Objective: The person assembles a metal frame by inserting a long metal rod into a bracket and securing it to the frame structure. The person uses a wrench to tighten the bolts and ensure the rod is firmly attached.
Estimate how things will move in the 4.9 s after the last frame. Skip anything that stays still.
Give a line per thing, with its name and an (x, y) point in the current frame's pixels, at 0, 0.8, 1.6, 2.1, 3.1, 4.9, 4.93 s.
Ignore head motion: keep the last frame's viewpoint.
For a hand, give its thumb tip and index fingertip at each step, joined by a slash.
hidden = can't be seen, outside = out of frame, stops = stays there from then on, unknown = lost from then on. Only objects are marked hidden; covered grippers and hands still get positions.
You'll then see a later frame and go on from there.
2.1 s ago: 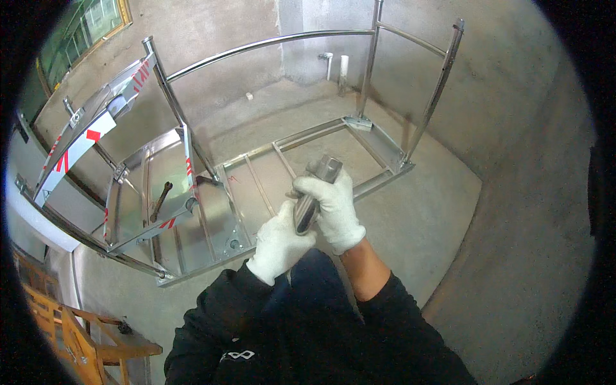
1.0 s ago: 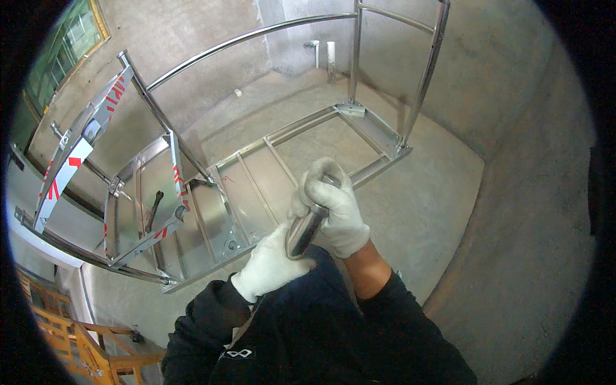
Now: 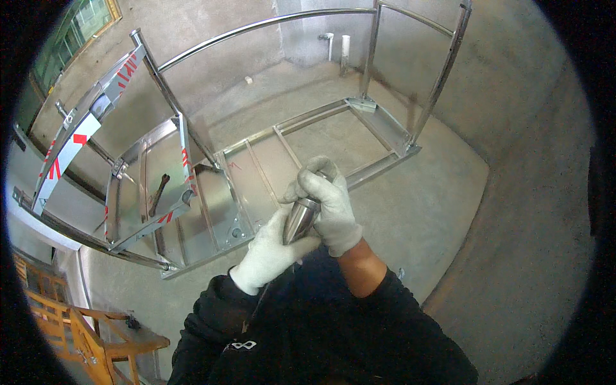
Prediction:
long steel tube: (297, 229) (284, 263) (297, 232) (297, 229) (286, 256) (244, 256) (244, 256)
left hand: (316, 244)/(307, 218) (277, 242)/(309, 259) (310, 249)/(297, 225) (310, 240)/(301, 227) (277, 239)/(311, 255) (258, 275)/(257, 245) (260, 272)/(257, 244)
right hand: (305, 171)/(304, 170) (319, 178)/(314, 178) (301, 175)/(304, 175) (303, 170)/(307, 170) (317, 174)/(319, 173) (361, 245)/(369, 235) (358, 241)/(366, 231)

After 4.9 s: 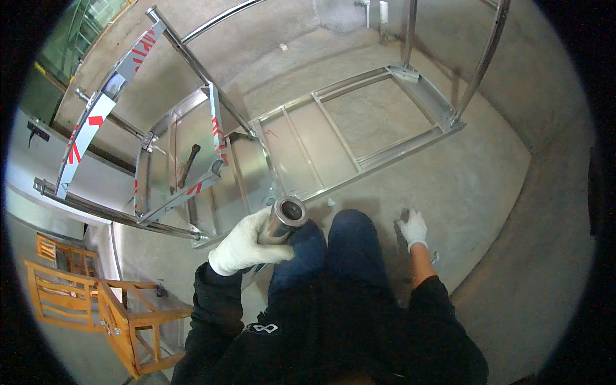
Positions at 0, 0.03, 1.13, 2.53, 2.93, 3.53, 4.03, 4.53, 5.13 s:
long steel tube: (274, 231) (274, 231) (218, 268) (289, 272) (287, 278) (286, 278) (364, 238) (364, 244) (370, 246)
left hand: (288, 252)/(289, 219) (291, 250)/(289, 218) (292, 259)/(292, 247) (305, 300)/(314, 265) (300, 309)/(310, 271) (299, 306)/(305, 270) (314, 294)/(304, 277) (268, 259)/(260, 257) (275, 267)/(259, 261)
right hand: (400, 221)/(408, 212) (397, 217)/(406, 207) (318, 252)/(315, 244) (309, 281)/(305, 260) (309, 293)/(305, 272) (291, 286)/(283, 240) (446, 157)/(437, 150) (446, 146)/(430, 145) (470, 121)/(455, 120)

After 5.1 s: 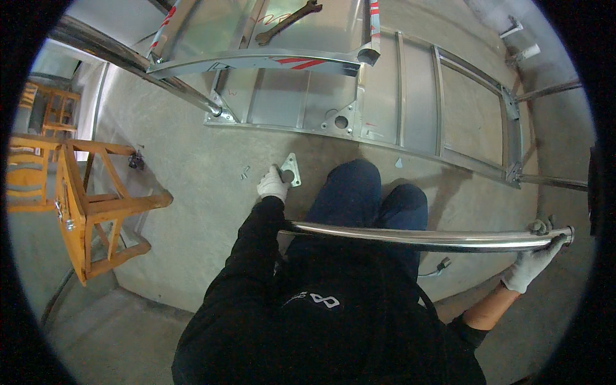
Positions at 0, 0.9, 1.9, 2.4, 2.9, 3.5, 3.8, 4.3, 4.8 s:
long steel tube: (419, 240) (426, 223) (426, 222) (444, 221) (455, 234) (444, 211) (417, 179) (414, 175) (419, 180)
triangular metal bracket plate: (290, 172) (275, 173) (286, 172) (298, 163) (289, 159) (267, 147) (264, 143) (297, 138) (283, 154)
left hand: (290, 188)/(275, 171) (282, 187)/(280, 180) (292, 186)/(291, 167) (298, 178)/(296, 164) (295, 169)/(293, 150) (288, 166)/(281, 144) (269, 161)/(256, 133) (273, 144)/(278, 117) (282, 141)/(301, 132)
right hand: (558, 238)/(550, 220) (549, 258)/(561, 256) (547, 288)/(548, 281) (537, 284)/(540, 272) (544, 317)/(550, 303) (548, 300)/(549, 292) (526, 245)/(522, 239) (515, 237)/(507, 231) (518, 240)/(515, 234)

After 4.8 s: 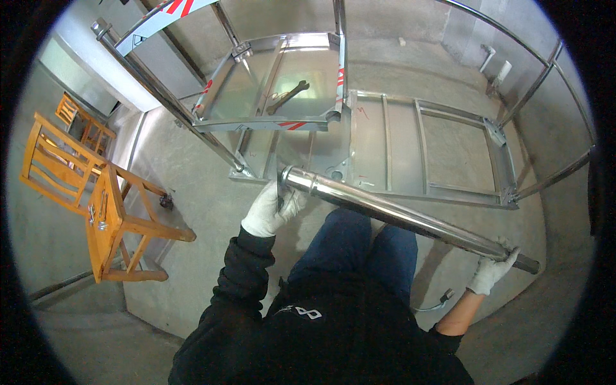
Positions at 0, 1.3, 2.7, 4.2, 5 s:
triangular metal bracket plate: (282, 183) (291, 163) (267, 171) (262, 173) (261, 181)
left hand: (282, 175)/(296, 171) (284, 180)/(280, 160) (248, 164)/(248, 155) (233, 166)/(277, 142) (250, 171)/(259, 141)
right hand: (515, 249)/(511, 245) (539, 263)/(531, 261) (537, 265)/(535, 256) (548, 268)/(545, 265) (545, 258)/(539, 261)

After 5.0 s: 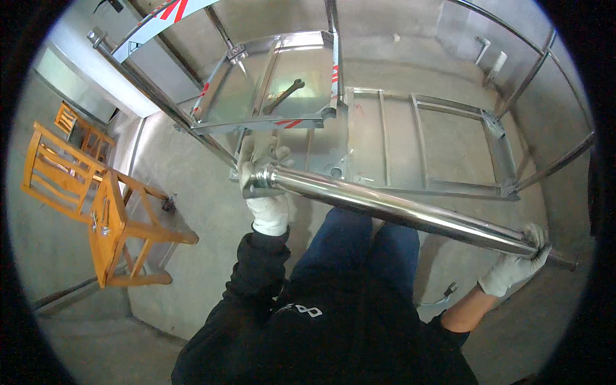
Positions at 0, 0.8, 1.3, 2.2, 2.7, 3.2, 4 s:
long steel tube: (414, 215) (417, 210) (411, 211) (411, 214) (422, 215) (431, 225) (448, 232)
triangular metal bracket plate: (258, 181) (291, 186) (302, 181) (296, 182) (301, 184) (307, 211) (312, 216)
left hand: (246, 171)/(255, 142) (280, 176)/(294, 164) (288, 183)/(288, 156) (289, 188)/(286, 152) (296, 182)/(294, 169) (304, 187)/(314, 186) (308, 199)/(319, 200)
right hand: (547, 246)/(541, 249) (538, 244)/(535, 243) (517, 233)/(512, 231) (517, 233)/(511, 231) (523, 230)/(516, 230) (537, 233)/(533, 233) (537, 240)/(537, 227)

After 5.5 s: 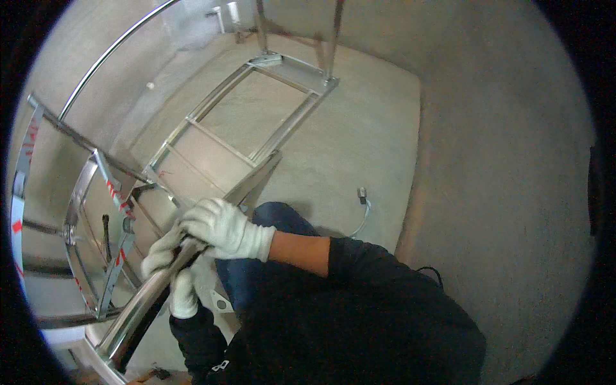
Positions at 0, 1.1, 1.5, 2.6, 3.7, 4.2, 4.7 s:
long steel tube: (188, 252) (207, 276) (214, 282) (215, 285) (190, 287) (203, 286) (203, 286)
threaded metal end fitting: (362, 194) (310, 157) (243, 226) (254, 237) (255, 244) (243, 245) (239, 243)
left hand: (188, 277)/(165, 257) (212, 289)/(198, 276) (217, 293)/(206, 279) (226, 285)/(219, 278) (205, 279)/(201, 275) (213, 280)/(206, 274) (216, 284)/(207, 274)
right hand: (202, 249)/(185, 226) (313, 157)/(311, 153) (238, 246)/(230, 222) (263, 259)/(255, 232) (253, 257)/(264, 246) (244, 254)/(250, 240) (251, 255)/(238, 232)

